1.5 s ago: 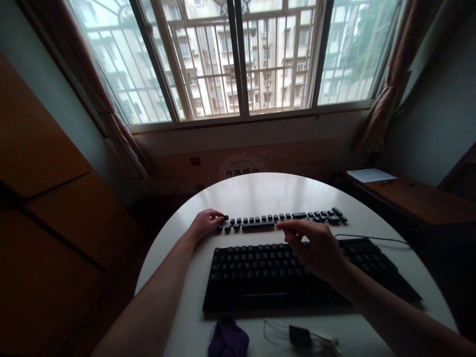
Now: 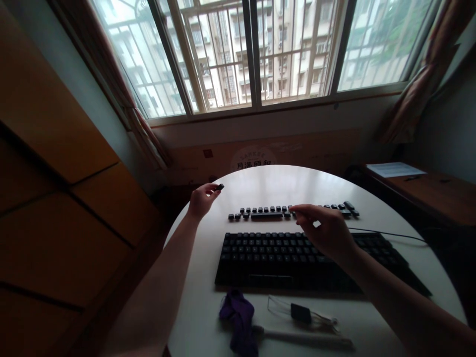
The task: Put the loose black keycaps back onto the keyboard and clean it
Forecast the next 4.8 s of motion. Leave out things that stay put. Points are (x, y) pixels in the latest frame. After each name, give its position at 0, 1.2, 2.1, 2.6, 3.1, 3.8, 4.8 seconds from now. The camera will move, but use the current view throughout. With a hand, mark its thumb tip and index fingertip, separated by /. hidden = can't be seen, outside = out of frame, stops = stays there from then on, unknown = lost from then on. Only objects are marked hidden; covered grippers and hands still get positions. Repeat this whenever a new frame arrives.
wide black keycap: (220, 186) (229, 266) hidden hidden hidden hidden hidden
small black keycap: (242, 210) (242, 210) (242, 210) (243, 210) (241, 252) (236, 274) (238, 270)
left hand: (220, 190)/(219, 187) (224, 270)/(231, 267) (221, 271)/(226, 272) (219, 271)/(223, 273) (214, 267)/(217, 271) (211, 266)/(213, 276) (210, 266)/(212, 275)
right hand: (298, 215)/(289, 212) (297, 222)/(286, 218) (251, 206)/(248, 206) (245, 212)/(242, 211) (242, 252)/(238, 252) (237, 273)/(238, 281) (238, 274)/(238, 277)

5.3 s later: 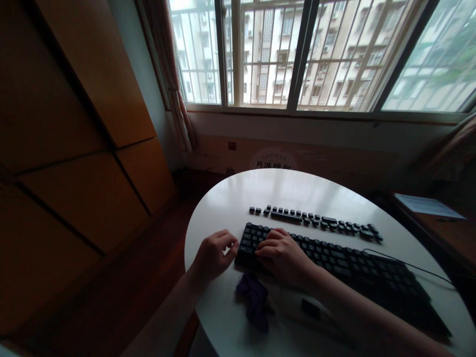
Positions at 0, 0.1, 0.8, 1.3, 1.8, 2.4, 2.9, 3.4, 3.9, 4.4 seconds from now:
small black keycap: (269, 207) (269, 207) (269, 207) (269, 207) (266, 205) (263, 255) (262, 259) (261, 257) hidden hidden
left hand: (235, 243)/(236, 252) (235, 243)/(235, 252) (242, 260)/(257, 254) (244, 261)/(256, 254) (245, 263)/(256, 254) (241, 246)/(248, 241) (243, 253)/(255, 249) (248, 259)/(259, 251) (248, 260)/(259, 251) (251, 266)/(263, 255)
right hand: (258, 257)/(257, 262) (258, 257)/(258, 262) (274, 213)/(269, 212) (272, 207)/(269, 206) (269, 207)/(265, 207) (266, 258)/(262, 261) (265, 261)/(262, 261) (263, 258)/(262, 261) (267, 268)/(263, 263) (290, 214)/(282, 212)

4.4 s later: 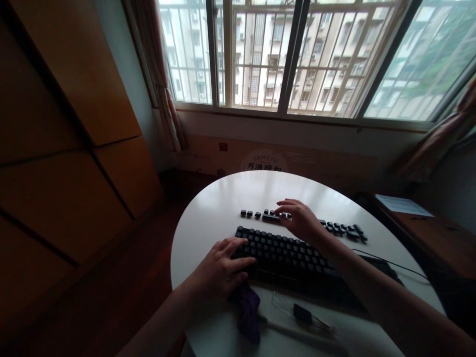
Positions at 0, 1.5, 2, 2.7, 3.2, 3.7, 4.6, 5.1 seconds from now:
small black keycap: (266, 212) (278, 247) (267, 260) (264, 262) (265, 265) hidden hidden hidden
left hand: (242, 273)/(255, 261) (257, 239)/(260, 235) (268, 238)/(273, 229) (262, 251)/(274, 229) (264, 255)/(276, 236) (263, 246)/(269, 238) (260, 259)/(278, 241) (260, 260)/(276, 243)
right hand: (281, 217)/(274, 215) (280, 256)/(279, 255) (268, 263)/(265, 263) (265, 266)/(262, 270) (268, 269)/(264, 273) (267, 265)/(261, 252) (305, 256)/(294, 254) (310, 267)/(299, 261)

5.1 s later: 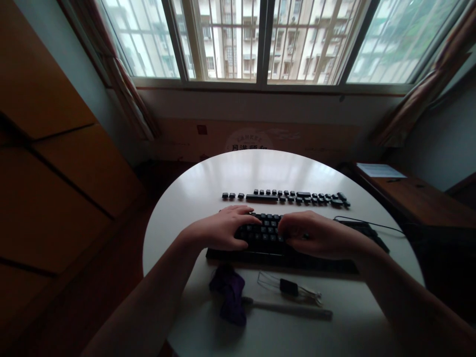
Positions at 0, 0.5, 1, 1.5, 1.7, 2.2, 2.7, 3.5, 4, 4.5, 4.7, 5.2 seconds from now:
left hand: (242, 245)/(259, 224) (242, 237)/(257, 222) (244, 240)/(257, 219) (241, 253)/(260, 223) (240, 259)/(260, 221) (233, 223)/(243, 205) (235, 220)/(241, 195) (236, 226)/(246, 198) (245, 248)/(259, 218) (245, 247)/(257, 217) (243, 245)/(255, 222) (237, 226)/(243, 217)
right hand: (293, 244)/(283, 239) (291, 248)/(283, 243) (282, 253)/(278, 240) (279, 249)/(277, 241) (274, 244)/(272, 236) (248, 248)/(240, 247) (247, 250)/(245, 248) (245, 257)/(243, 250) (265, 198)/(260, 198) (257, 191)/(256, 191) (258, 192)/(255, 192) (260, 195)/(259, 197)

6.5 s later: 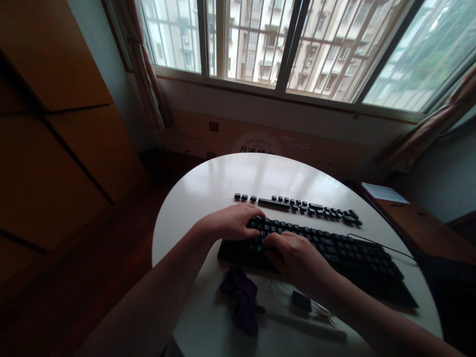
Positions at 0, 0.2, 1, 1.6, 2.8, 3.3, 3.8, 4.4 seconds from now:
small black keycap: (274, 197) (274, 197) (274, 197) (272, 194) (275, 247) (275, 243) hidden hidden
left hand: (257, 234)/(267, 222) (263, 238)/(270, 222) (269, 252)/(274, 221) (268, 242)/(272, 218) (256, 226)/(261, 214) (271, 240)/(280, 214) (276, 248)/(284, 219) (276, 249)/(282, 219)
right hand: (272, 252)/(269, 251) (272, 249)/(266, 243) (282, 197)/(278, 196) (273, 194)/(272, 192) (279, 254)/(278, 252) (280, 253)/(275, 248) (277, 250)/(272, 238) (284, 245)/(281, 235)

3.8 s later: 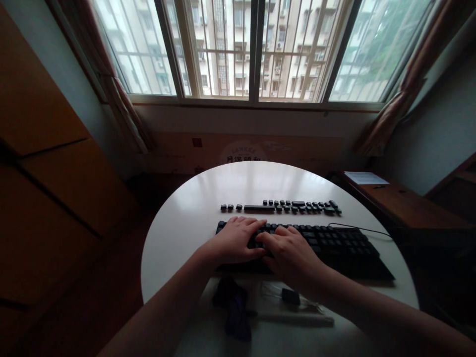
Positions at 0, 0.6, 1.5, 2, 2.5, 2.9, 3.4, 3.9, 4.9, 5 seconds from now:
small black keycap: (266, 202) (266, 202) (266, 202) (265, 202) (275, 217) (270, 250) (267, 251) hidden hidden hidden
left hand: (264, 253)/(268, 224) (264, 254)/(267, 224) (258, 250)/(264, 222) (266, 257)/(268, 226) (261, 255)/(266, 224) (251, 240)/(258, 217) (257, 246)/(267, 225) (274, 253)/(273, 223) (229, 195)/(238, 201) (218, 191)/(230, 199)
right hand: (265, 255)/(258, 244) (270, 249)/(266, 239) (275, 199)/(271, 198) (268, 203)/(265, 203) (277, 222)/(277, 217) (277, 258)/(273, 253) (277, 257)/(273, 256) (276, 258)/(268, 241) (291, 212)/(293, 214) (292, 211)/(292, 212)

